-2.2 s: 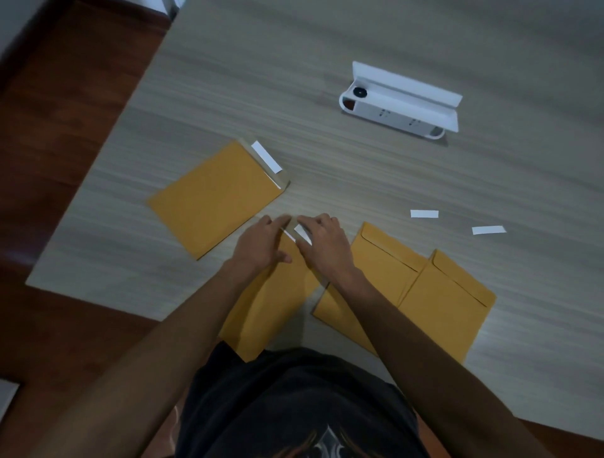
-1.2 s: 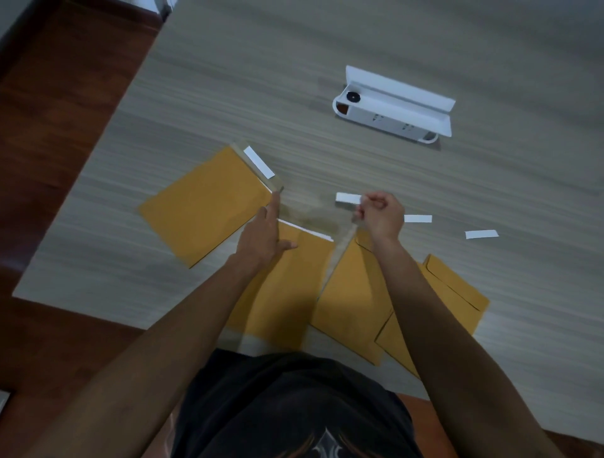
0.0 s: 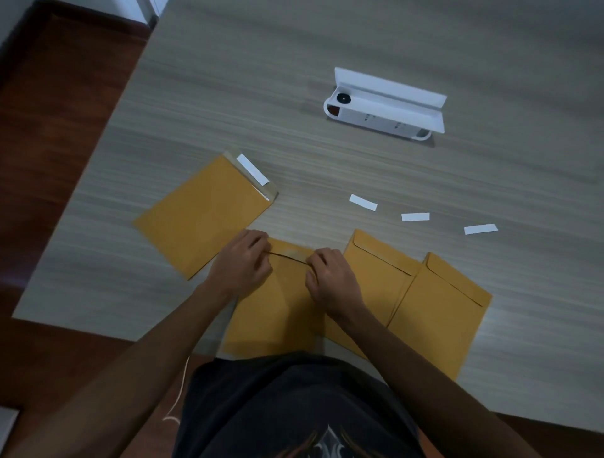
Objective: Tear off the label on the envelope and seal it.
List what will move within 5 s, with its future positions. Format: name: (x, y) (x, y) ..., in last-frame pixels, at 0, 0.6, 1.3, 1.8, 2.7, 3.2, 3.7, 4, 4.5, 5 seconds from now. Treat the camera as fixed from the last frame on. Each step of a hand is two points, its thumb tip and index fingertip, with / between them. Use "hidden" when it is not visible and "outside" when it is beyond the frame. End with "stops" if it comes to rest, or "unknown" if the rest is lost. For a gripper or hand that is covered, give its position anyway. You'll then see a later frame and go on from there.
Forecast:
yellow envelope: (205, 214) (205, 214) (205, 214) (205, 214) (205, 214) (207, 223) (209, 281) (212, 295) (221, 310) (222, 310)
yellow envelope: (277, 298) (278, 304) (280, 303) (282, 301) (284, 304) (304, 287) (304, 294) stops
yellow envelope: (370, 293) (370, 293) (370, 293) (370, 293) (370, 293) (385, 293) (379, 292) stops
white paper strip: (252, 169) (252, 169) (252, 169) (252, 169) (252, 169) (249, 178) (220, 214) (241, 229) (257, 247) (261, 247)
left hand: (263, 257)/(265, 250) (271, 270)/(278, 253) (269, 270)/(273, 248) (269, 271)/(271, 249) (264, 274)/(266, 254) (219, 255)/(213, 240) (225, 259)/(200, 248) (235, 280)/(209, 224) (248, 306)/(233, 235) (248, 303)/(237, 231)
right hand: (310, 270)/(311, 262) (303, 279)/(307, 259) (279, 279)/(303, 252) (313, 288)/(322, 264) (316, 294)/(332, 268) (341, 267)/(348, 238) (268, 265)/(268, 247) (265, 269)/(263, 251) (259, 254)/(258, 236) (255, 250)/(258, 238)

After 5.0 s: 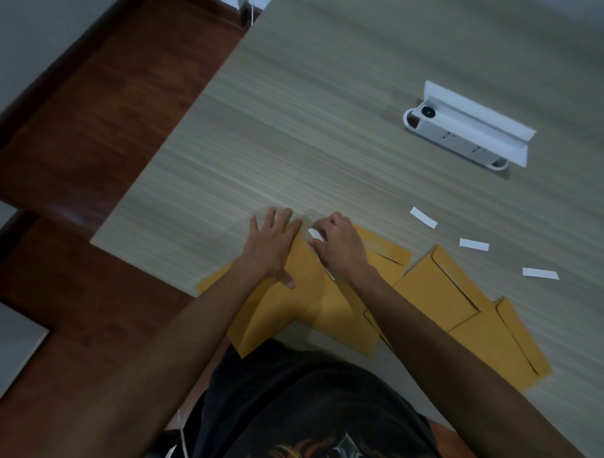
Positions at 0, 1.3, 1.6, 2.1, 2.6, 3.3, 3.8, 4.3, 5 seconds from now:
yellow envelope: (271, 285) (272, 285) (272, 286) (280, 286) (288, 271) (272, 262) (273, 262) (271, 260) (275, 263)
white paper strip: (317, 236) (317, 235) (319, 235) (337, 231) (363, 202) stops
left hand: (294, 285)/(298, 216) (293, 287)/(297, 219) (293, 287)/(297, 219) (297, 287)/(296, 218) (306, 262)/(313, 199) (293, 251)/(289, 223) (276, 232)/(283, 219) (290, 245)/(284, 226) (299, 240)/(290, 207)
right hand: (311, 237)/(315, 227) (321, 230)/(321, 228) (324, 234)/(325, 222) (338, 218)/(334, 215) (344, 232)/(343, 223) (319, 259)/(327, 260) (308, 248)/(310, 227) (327, 268)/(331, 246) (328, 272)/(331, 248)

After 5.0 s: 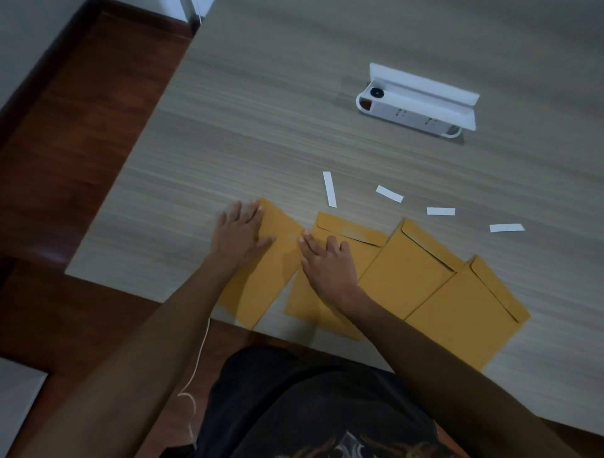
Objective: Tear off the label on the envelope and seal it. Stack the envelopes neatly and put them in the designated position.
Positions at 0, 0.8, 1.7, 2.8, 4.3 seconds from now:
yellow envelope: (253, 262) (251, 239) (338, 275) (413, 273) (465, 284)
yellow envelope: (402, 279) (402, 279) (402, 279) (428, 304) hidden
left hand: (273, 235)/(259, 205) (257, 211)/(254, 202) (334, 245)/(306, 230) (411, 239)/(416, 240) (468, 261)/(467, 253)
right hand: (306, 260)/(306, 237) (372, 271)/(392, 250) (365, 257)/(387, 248) (475, 284)/(465, 285) (500, 285)/(507, 286)

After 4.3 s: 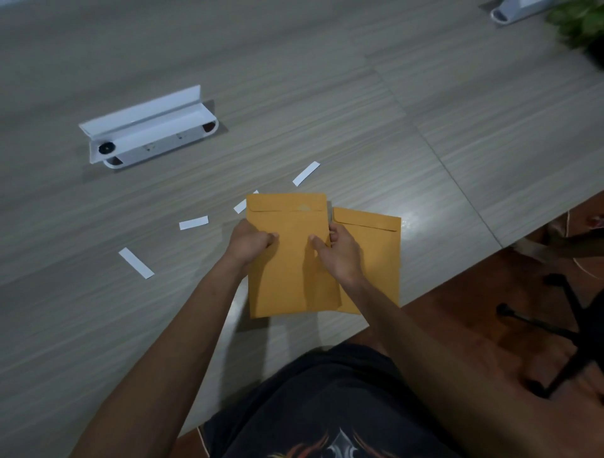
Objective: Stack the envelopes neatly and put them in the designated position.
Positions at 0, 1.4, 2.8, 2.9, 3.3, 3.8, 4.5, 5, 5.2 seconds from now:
yellow envelope: (292, 254) (309, 242) (211, 283) (203, 287) (149, 304) (13, 439) outside outside outside
left hand: (278, 236)/(273, 230) (308, 233)/(286, 225) (201, 293)/(189, 277) (192, 297)/(180, 282) (136, 321)/(124, 307) outside outside outside outside
right hand: (312, 234)/(324, 227) (323, 222)/(333, 210) (216, 283)/(224, 265) (209, 287)/(217, 269) (154, 306)/(170, 283) (19, 435)/(35, 395) outside outside outside

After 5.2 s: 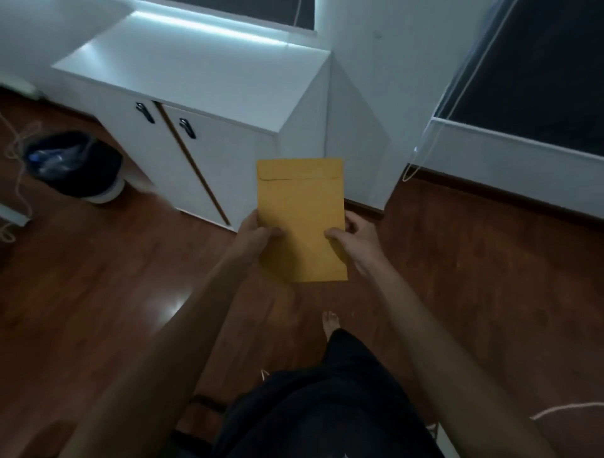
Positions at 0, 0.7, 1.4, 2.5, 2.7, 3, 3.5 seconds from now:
yellow envelope: (301, 220) (241, 131) (163, 72) (187, 61) stops
left hand: (284, 232)/(277, 211) (223, 141)/(203, 137) (138, 74)/(136, 67) (174, 59)/(169, 52) (175, 58)/(171, 47) (171, 56)/(175, 54) (178, 63)/(177, 51)
right hand: (326, 230)/(329, 213) (261, 126)/(271, 112) (178, 67)/(192, 60) (196, 58)/(213, 59) stops

